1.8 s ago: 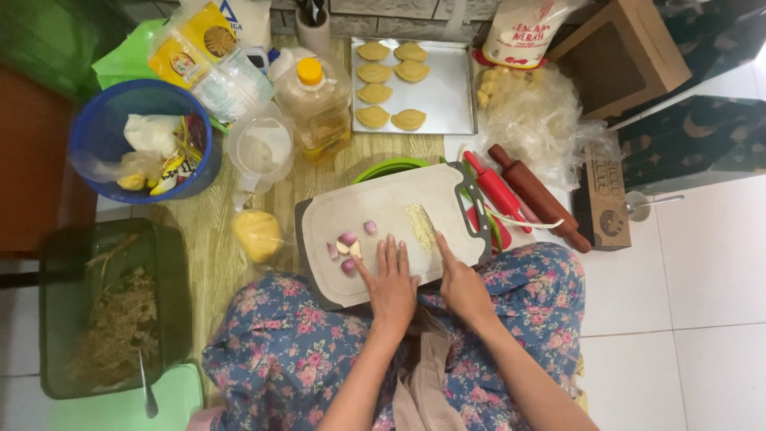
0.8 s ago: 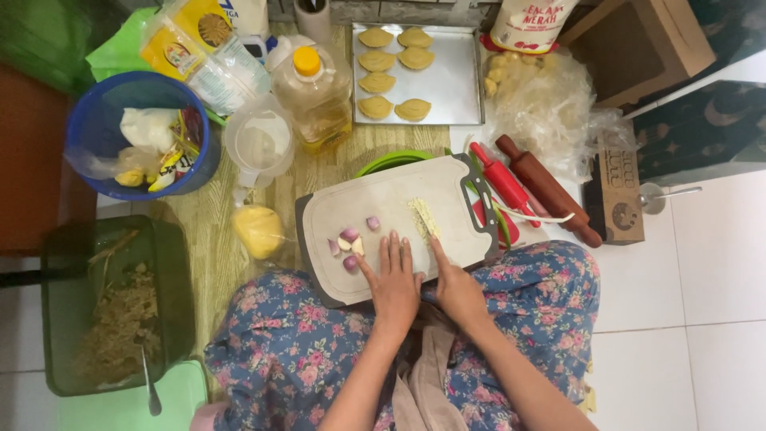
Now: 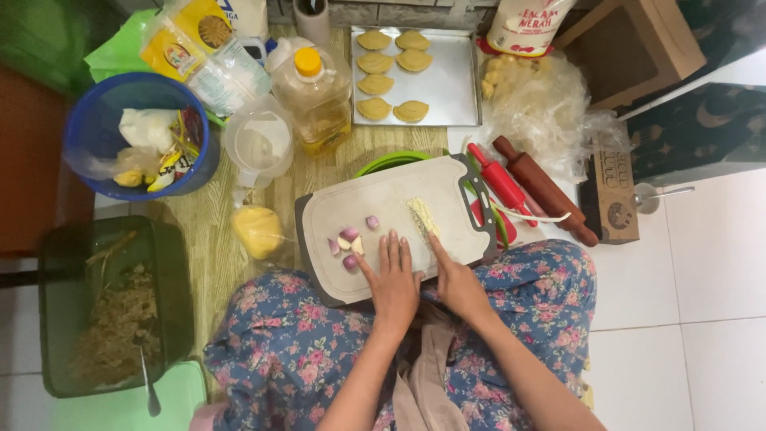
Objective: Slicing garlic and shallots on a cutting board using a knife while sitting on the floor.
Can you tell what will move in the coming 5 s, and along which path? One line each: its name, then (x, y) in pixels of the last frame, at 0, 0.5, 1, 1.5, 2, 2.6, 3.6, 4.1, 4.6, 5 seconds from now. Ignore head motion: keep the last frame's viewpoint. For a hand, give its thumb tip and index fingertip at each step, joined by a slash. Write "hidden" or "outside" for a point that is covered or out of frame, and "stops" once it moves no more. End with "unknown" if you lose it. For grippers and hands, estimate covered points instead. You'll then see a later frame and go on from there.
small kitchen knife: (430, 232) (409, 244) (428, 222) (421, 249) (435, 231) (429, 232) (437, 223) (439, 222) (433, 224) (429, 230)
left hand: (422, 273)/(404, 240) (410, 261)/(404, 245) (410, 263)/(414, 248) (398, 255)/(396, 237) (420, 250)/(419, 245) (412, 245)/(410, 229) (414, 251)/(418, 241) (410, 249)/(415, 233) stops
right hand: (438, 267)/(428, 233) (428, 272)/(412, 242) (435, 255)/(425, 223) (443, 276)/(427, 250) (449, 268)/(437, 231) (441, 269)/(429, 232) (447, 254)/(436, 221) (445, 254)/(436, 222) (442, 258)/(431, 227) (442, 264)/(431, 230)

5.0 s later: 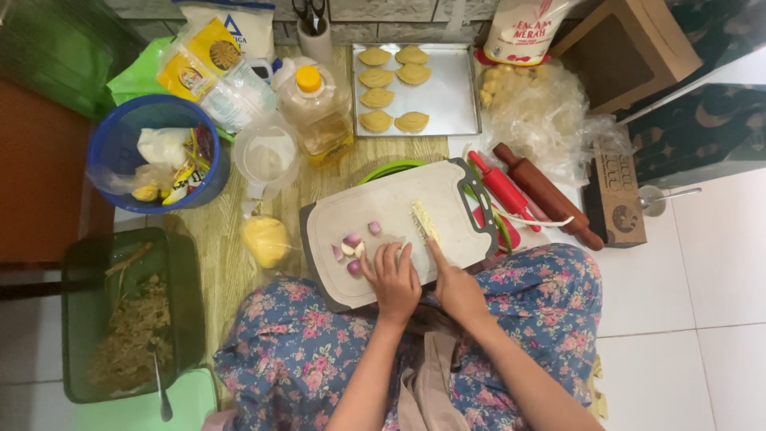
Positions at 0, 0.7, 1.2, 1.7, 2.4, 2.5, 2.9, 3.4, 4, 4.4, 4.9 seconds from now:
small kitchen knife: (429, 237) (446, 238) (454, 244) (456, 247) (465, 254) (469, 256) (453, 258) (449, 254) (452, 258) (457, 244) (452, 206)
left hand: (406, 258)/(411, 244) (427, 265)/(428, 244) (446, 266)/(451, 240) (435, 247)/(426, 218) (443, 251)/(442, 226) (441, 247)/(436, 222) (371, 231)/(409, 213) (364, 237)/(410, 222) (373, 235)/(397, 218) (386, 241)/(396, 224) (409, 264)/(396, 241)
right hand: (442, 271)/(431, 238) (451, 254)/(454, 218) (461, 263)/(459, 232) (468, 265)/(471, 246) (475, 272)/(487, 248) (479, 276)/(492, 255) (474, 271)/(464, 266) (465, 270)/(457, 263) (468, 271)/(462, 265) (471, 265)/(466, 252) (468, 222)/(458, 211)

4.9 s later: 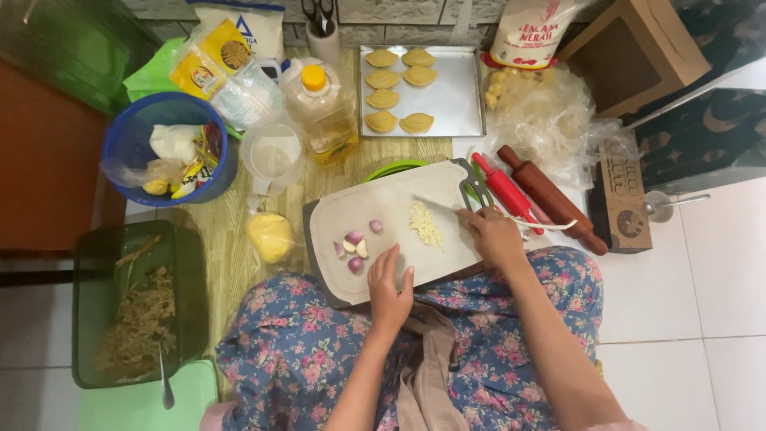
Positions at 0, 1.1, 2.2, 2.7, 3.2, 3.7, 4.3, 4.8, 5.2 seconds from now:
small kitchen knife: (455, 211) (434, 247) (432, 240) (428, 241) (425, 245) (426, 244) (437, 235) (433, 235) (429, 236)
left hand: (411, 266)/(399, 243) (405, 266)/(403, 241) (398, 259)/(394, 234) (400, 256)/(398, 237) (400, 257)/(393, 231) stops
right hand: (470, 227)/(461, 215) (440, 275)/(441, 253) (444, 275)/(432, 241) (439, 275)/(429, 242) (437, 278)/(427, 245) (438, 279)/(426, 246) (445, 272)/(437, 238) (444, 269)/(436, 236) (441, 276)/(434, 237)

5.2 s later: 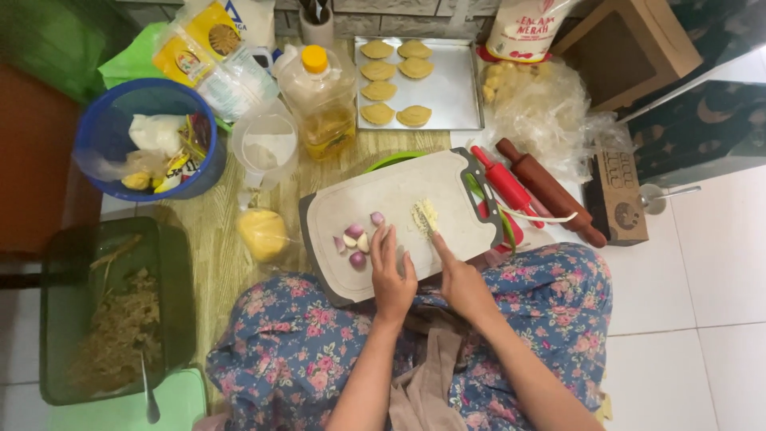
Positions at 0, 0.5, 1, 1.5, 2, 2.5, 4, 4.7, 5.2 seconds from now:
right hand: (445, 273)/(436, 234) (450, 267)/(440, 230) (453, 266)/(441, 228) (454, 263)/(442, 229) (451, 264)/(440, 229) (448, 268)/(435, 232) (450, 265)/(437, 230) (453, 267)/(441, 230) (458, 260)/(446, 224)

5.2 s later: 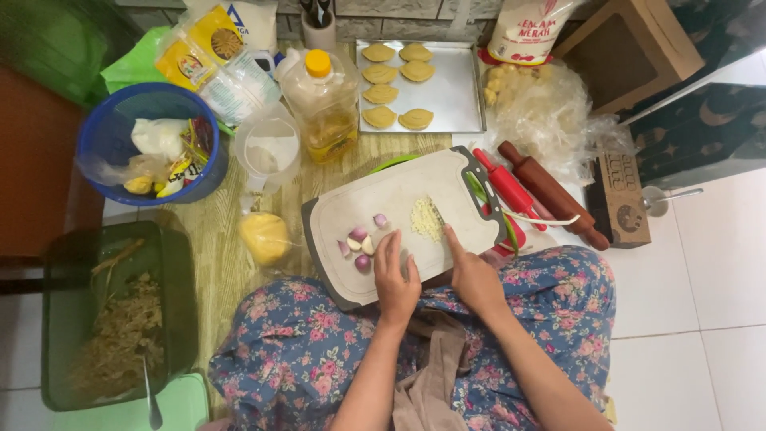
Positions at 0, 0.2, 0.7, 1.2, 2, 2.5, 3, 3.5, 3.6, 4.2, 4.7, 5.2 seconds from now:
small kitchen knife: (445, 226) (444, 225) (434, 235) (441, 231) (440, 229) (439, 231) (450, 225) (445, 230) (452, 221) (453, 217) (462, 222) (448, 233)
left hand: (410, 255)/(399, 229) (409, 255)/(399, 229) (410, 254)/(402, 229) (413, 256)/(407, 232) (423, 262)/(416, 237) (432, 268)/(417, 236) (437, 276)/(414, 231) (439, 272)/(406, 225) (437, 266)/(401, 225) (426, 257)/(397, 224) (423, 256)/(397, 224) (417, 255)/(394, 224)
right hand: (459, 262)/(447, 227) (457, 260)/(447, 225) (445, 270)/(434, 236) (452, 265)/(442, 230) (451, 267)/(440, 230) (450, 265)/(439, 229) (462, 259)/(450, 226) (459, 265)/(450, 231) (462, 255)/(455, 224) (473, 233)/(459, 216) (484, 249)/(471, 226) (455, 263)/(452, 236)

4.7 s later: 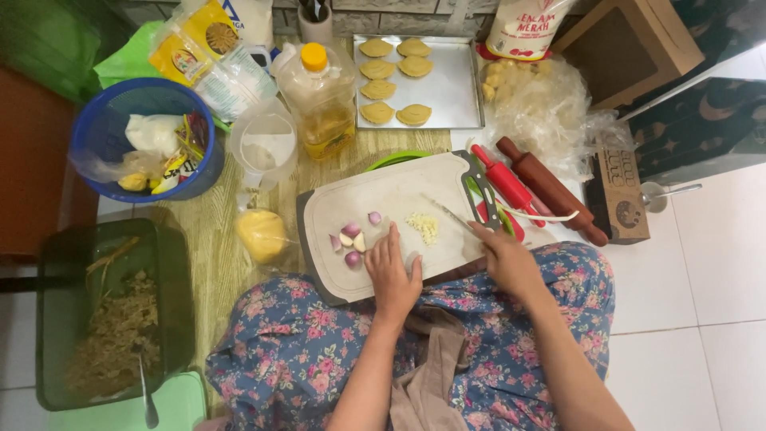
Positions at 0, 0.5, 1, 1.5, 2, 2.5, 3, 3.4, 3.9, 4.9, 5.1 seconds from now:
small kitchen knife: (461, 221) (446, 233) (435, 234) (452, 244) (441, 239) (431, 232) (425, 230) (428, 230) (435, 226) (432, 229) (430, 233)
peeled garlic clove: (345, 239) (345, 239) (345, 239) (345, 239) (345, 239) (345, 239) (343, 238) (344, 237) (388, 238) (405, 232) (404, 234)
left hand: (421, 256)/(395, 223) (415, 255)/(392, 224) (414, 255)/(392, 224) (391, 250)/(381, 226) (379, 250)/(368, 226) (342, 249)/(338, 237) (350, 242)/(338, 228) (351, 240)/(341, 231) (387, 240)/(388, 231) (402, 242)/(405, 229) (403, 242)/(403, 229)
right hand: (483, 249)/(469, 225) (453, 263)/(450, 235) (450, 263)/(443, 235) (475, 254)/(460, 239) (454, 263)/(444, 237) (449, 267)/(435, 232) (446, 270)/(429, 232) (449, 270)/(432, 230) (456, 268)/(440, 229) (453, 267)/(437, 230) (449, 268)/(432, 232)

